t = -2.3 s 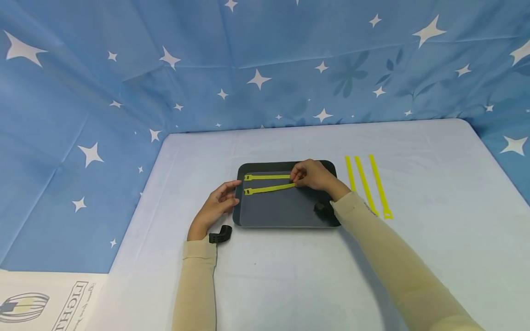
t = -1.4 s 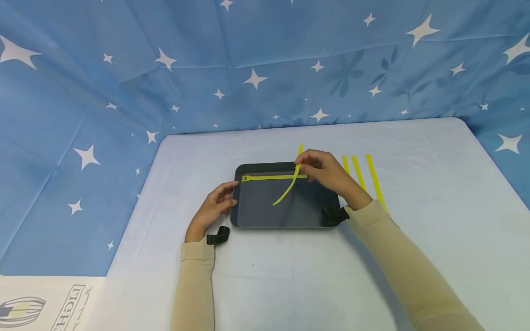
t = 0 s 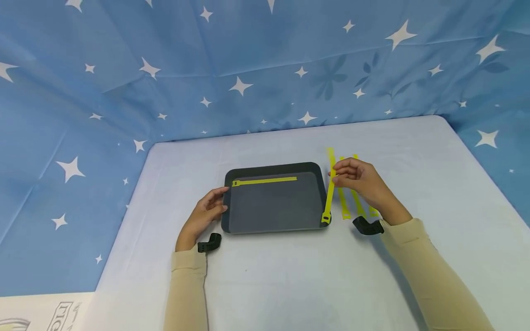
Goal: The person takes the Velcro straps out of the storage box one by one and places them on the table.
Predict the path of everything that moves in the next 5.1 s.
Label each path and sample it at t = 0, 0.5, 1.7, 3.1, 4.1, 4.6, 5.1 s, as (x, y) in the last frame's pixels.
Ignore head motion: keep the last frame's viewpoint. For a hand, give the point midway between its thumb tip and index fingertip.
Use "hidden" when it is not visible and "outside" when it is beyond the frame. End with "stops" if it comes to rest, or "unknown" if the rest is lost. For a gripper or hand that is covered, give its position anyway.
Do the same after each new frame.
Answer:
yellow Velcro strap: (330, 186) (350, 187) (386, 185) (379, 185) (370, 191) stops
right hand: (338, 176) (355, 169) (381, 171) (381, 174) (365, 160) (351, 157) (335, 156)

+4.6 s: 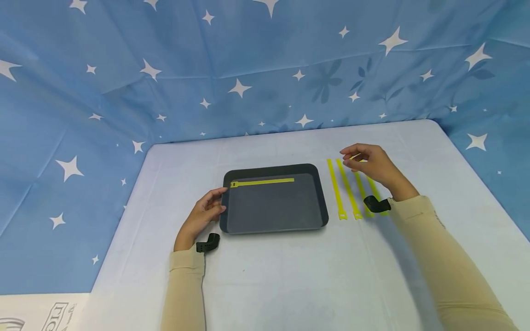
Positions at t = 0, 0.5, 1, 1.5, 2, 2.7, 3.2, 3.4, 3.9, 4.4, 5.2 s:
yellow Velcro strap: (263, 182) (263, 182) (263, 182) (263, 182) (263, 182) (263, 182) (262, 184) (263, 189) (266, 184) (275, 181) (297, 177)
right hand: (347, 157) (332, 157) (314, 159) (299, 165) (290, 171) (278, 177) (279, 182) (279, 185) (280, 184) (282, 174) (300, 169)

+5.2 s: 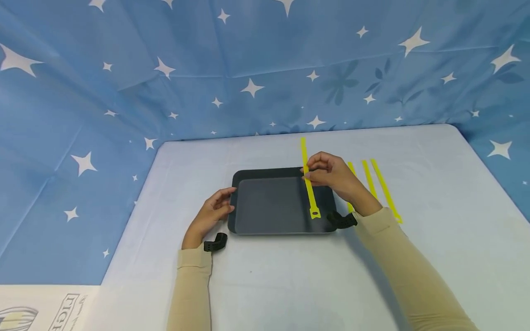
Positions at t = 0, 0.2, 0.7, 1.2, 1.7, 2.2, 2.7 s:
yellow Velcro strap: (308, 179) (314, 181) (334, 182) (347, 184) (356, 182) (366, 181) (376, 181)
right hand: (312, 172) (318, 173) (337, 173) (350, 171) (357, 171) (368, 169) (379, 170)

